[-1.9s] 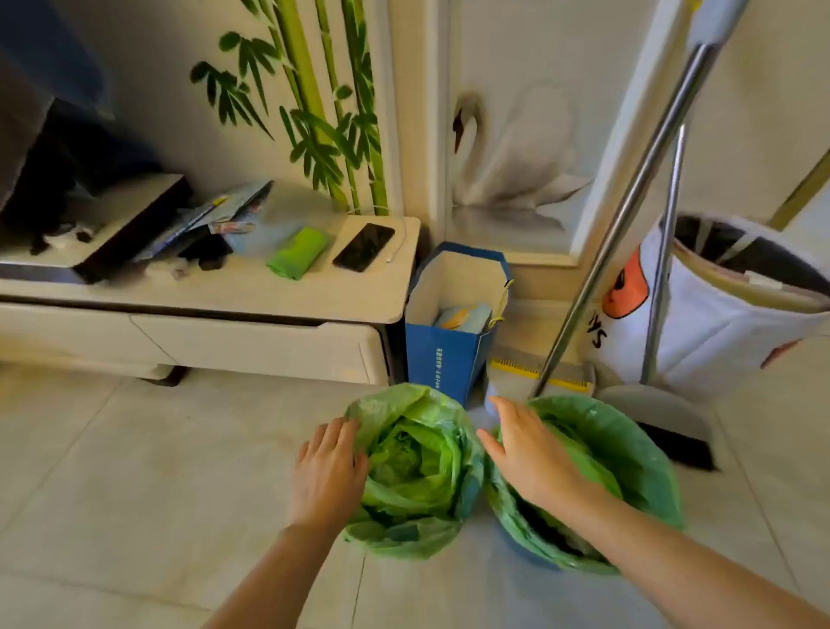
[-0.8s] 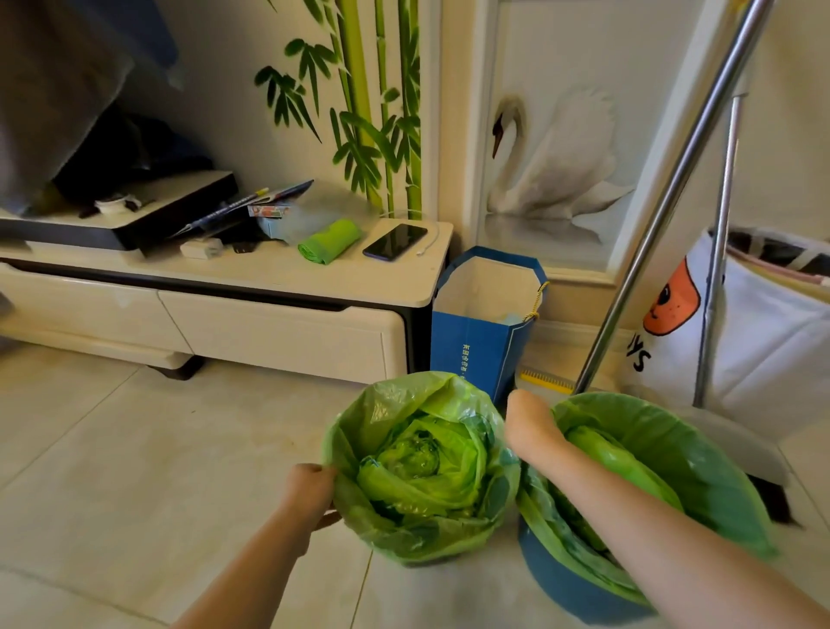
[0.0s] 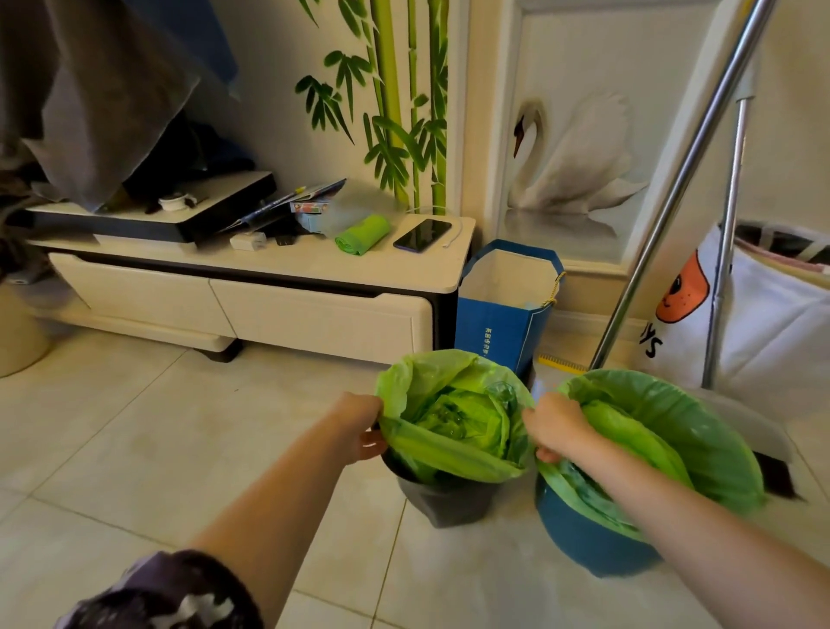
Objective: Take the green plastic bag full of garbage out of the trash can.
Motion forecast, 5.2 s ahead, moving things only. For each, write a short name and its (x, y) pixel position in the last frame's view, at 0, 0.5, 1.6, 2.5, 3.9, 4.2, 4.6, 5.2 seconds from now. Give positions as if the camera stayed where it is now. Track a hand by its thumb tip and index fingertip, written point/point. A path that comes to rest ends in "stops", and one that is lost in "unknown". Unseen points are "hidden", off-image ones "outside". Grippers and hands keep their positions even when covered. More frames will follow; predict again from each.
green lemon-print garbage bag: (454, 419) (452, 420) (444, 424) (447, 438) (489, 440) (505, 580) (455, 562) (423, 536)
left hand: (381, 419)/(382, 416) (369, 445)/(374, 442) (372, 397)/(356, 411) (351, 425)/(349, 421) (295, 176)/(327, 165) (343, 336)/(363, 326) (336, 448)/(347, 444) (318, 431)/(319, 422)
right hand: (527, 406)/(536, 432) (505, 471)/(507, 468) (514, 398)/(529, 419) (530, 407)/(526, 387) (728, 143)/(685, 116) (699, 319)/(705, 359) (583, 475)/(610, 512) (528, 464)/(514, 469)

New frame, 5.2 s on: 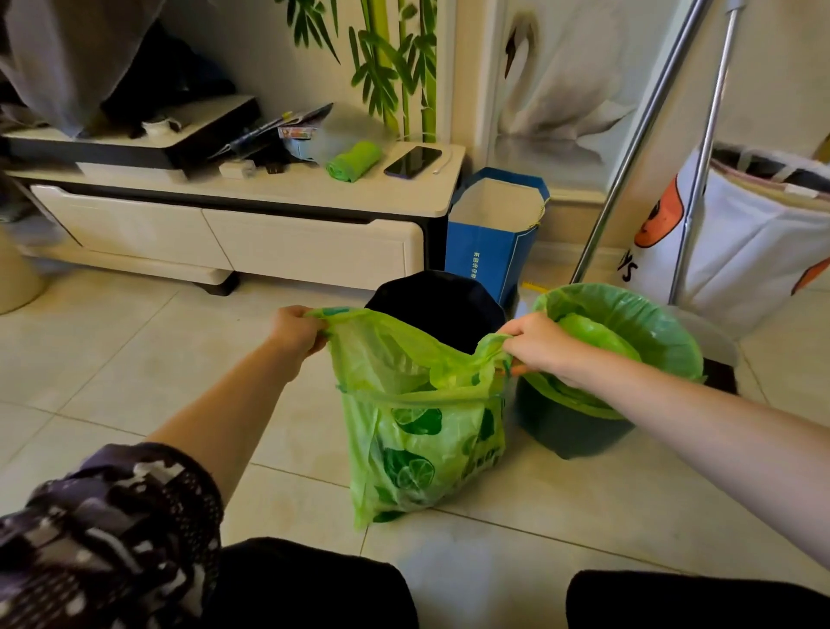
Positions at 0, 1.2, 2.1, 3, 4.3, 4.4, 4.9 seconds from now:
green lemon-print garbage bag: (418, 415) (442, 455) stops
green lemon-print garbage bag: (612, 344) (612, 344) (607, 350) (612, 333) (743, 210) (765, 223) outside
left hand: (324, 331)/(325, 321) (473, 322)/(482, 322) (534, 360)/(533, 363) (534, 290)/(522, 293) outside outside outside
right hand: (506, 350)/(495, 356) (618, 362)/(615, 371) (684, 344)/(686, 358) (727, 314)/(713, 318) outside outside outside

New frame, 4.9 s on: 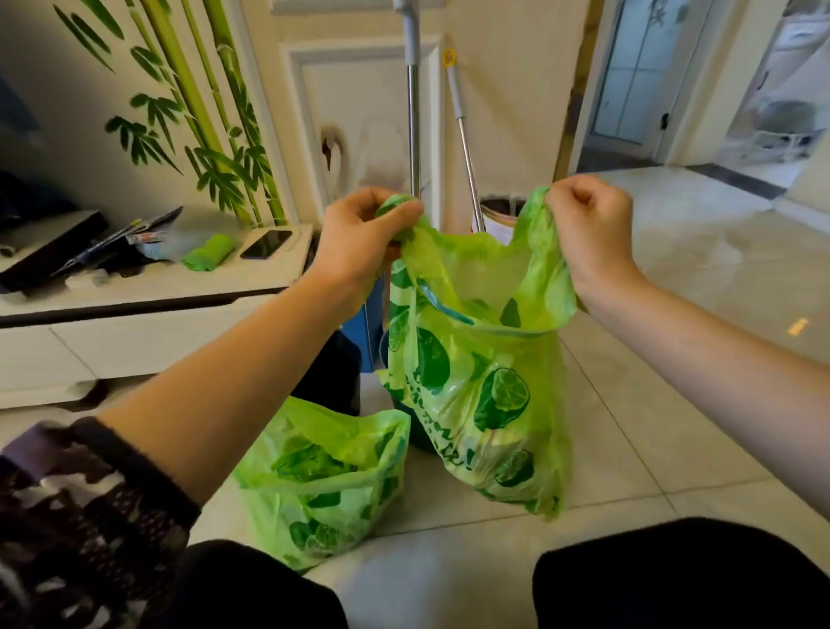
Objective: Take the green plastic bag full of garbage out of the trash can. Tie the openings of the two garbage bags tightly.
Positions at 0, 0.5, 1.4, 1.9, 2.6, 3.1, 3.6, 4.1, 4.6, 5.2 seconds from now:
green lemon-print garbage bag: (477, 370) (471, 439) (466, 464) (467, 465) (475, 465) (478, 455) (469, 466) (464, 482) (467, 480) (464, 472)
left hand: (419, 209)/(410, 212) (401, 352)/(393, 358) (376, 440)/(364, 450) (392, 429)/(373, 449) (451, 472)/(454, 462) (456, 461)/(448, 457) (456, 404)/(455, 401) (443, 377)/(443, 377) (455, 423)/(445, 395) (463, 398)/(443, 370)
right hand: (552, 193)/(540, 203) (543, 333)/(533, 331) (539, 393)/(541, 383) (475, 385)/(483, 378) (474, 399)/(494, 403) (473, 368)/(476, 374) (470, 304)/(469, 304) (453, 395)/(451, 373) (452, 375)/(449, 373) (457, 299)/(452, 302)

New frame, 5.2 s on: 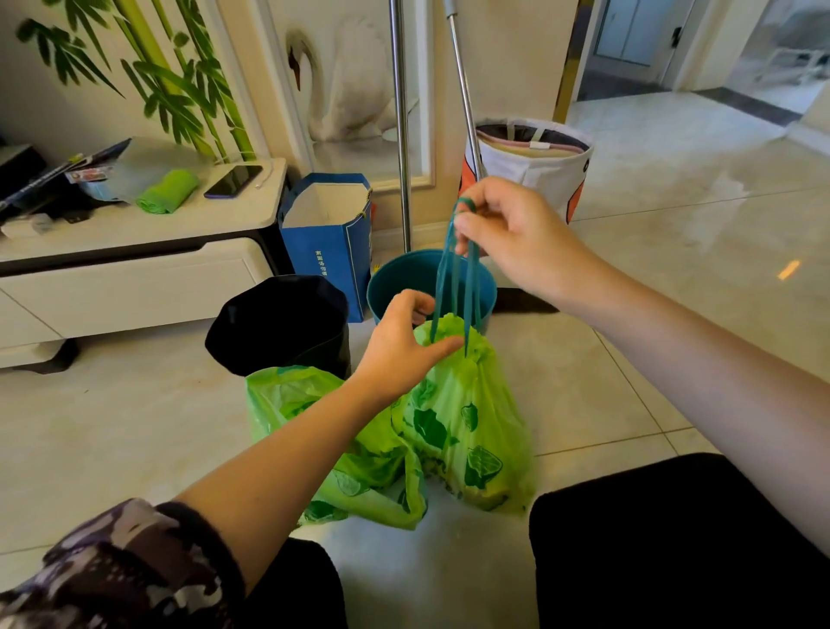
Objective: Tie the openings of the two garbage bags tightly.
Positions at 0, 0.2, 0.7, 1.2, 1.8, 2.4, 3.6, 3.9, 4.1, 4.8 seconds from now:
green lemon-print garbage bag: (467, 418) (469, 417) (471, 438) (471, 437) (463, 438) (461, 447) (451, 448) stops
left hand: (462, 337)/(439, 306) (497, 340)/(480, 299) (497, 331)/(488, 352) (466, 336)/(459, 336) (444, 329)/(453, 350) (464, 340)/(469, 365) (434, 364)/(440, 358) (428, 366)/(428, 355) (427, 369)/(424, 360) (416, 352)/(412, 347)
right hand: (456, 212)/(449, 218) (455, 193)/(445, 199) (476, 189)/(464, 194) (483, 215)/(476, 217) (471, 227)/(467, 236) (468, 262)/(458, 267) (455, 361)/(457, 373) (437, 370)/(422, 362) (431, 364)/(427, 365) (430, 358)/(412, 351)

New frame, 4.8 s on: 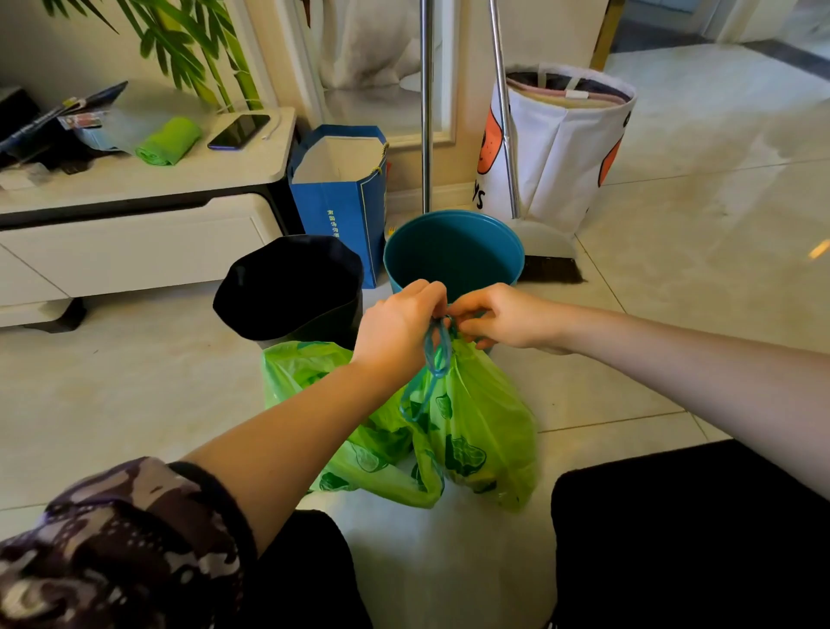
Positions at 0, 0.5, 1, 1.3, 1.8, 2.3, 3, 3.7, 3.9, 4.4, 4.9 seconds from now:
green lemon-print garbage bag: (372, 434) (372, 434) (372, 434) (372, 434) (372, 434) (372, 434) (372, 434) (372, 434) (348, 429) (340, 421) (314, 414)
green lemon-print garbage bag: (476, 423) (479, 421) (479, 420) (481, 421) (481, 415) (493, 417) (491, 409) (478, 419) stops
left hand: (442, 320)/(438, 314) (456, 318)/(441, 318) (454, 319)/(448, 319) (452, 328)/(447, 327) (451, 326)/(453, 325) (451, 363)/(452, 367) (389, 315)/(386, 295) (321, 451)/(338, 398) (305, 460)/(334, 418) (260, 418)/(288, 410) (243, 358)/(257, 331)
right hand: (457, 327)/(437, 319) (461, 310)/(454, 314) (479, 305)/(487, 296) (483, 278)/(483, 274) (492, 267)/(488, 272) (534, 288)/(523, 290) (500, 270)/(493, 266) (382, 388)/(368, 404) (417, 453)/(415, 439) (452, 436)/(435, 430) (389, 414)/(387, 419)

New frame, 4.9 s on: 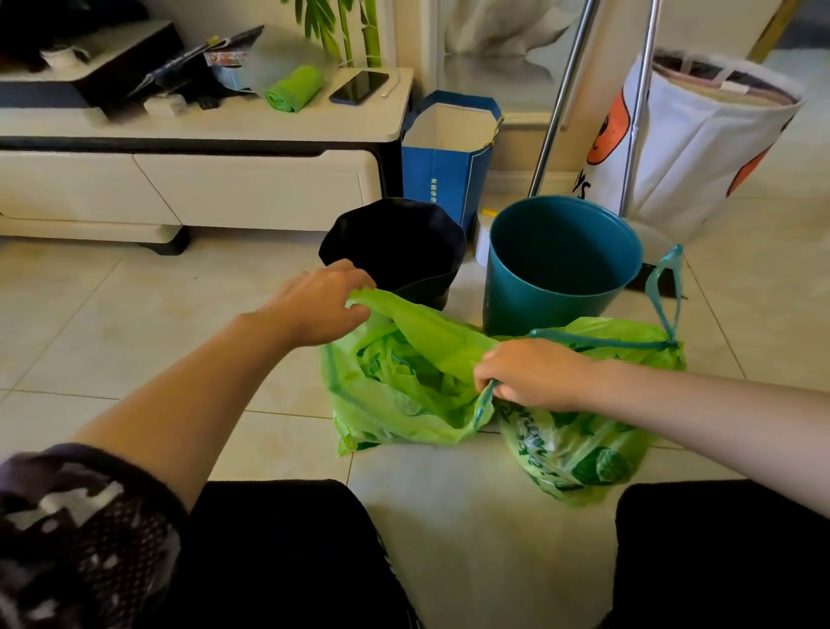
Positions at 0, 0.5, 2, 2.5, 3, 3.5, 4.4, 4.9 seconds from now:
green lemon-print garbage bag: (405, 374) (387, 373) (438, 371) (440, 371) (434, 383) (445, 379) (446, 379) (435, 378)
left hand: (364, 305)/(374, 282) (333, 296)/(338, 294) (401, 138)/(408, 150) (454, 233)/(437, 192) (483, 258)/(486, 279) (429, 236)/(437, 235) (504, 298)/(502, 246) (471, 283)/(470, 306)
right hand: (490, 387)/(485, 392) (480, 377)/(481, 382) (439, 168)/(432, 154) (447, 161)/(434, 163) (463, 148)/(437, 142) (471, 155)/(461, 149) (443, 178)/(437, 189) (486, 88)/(473, 89)

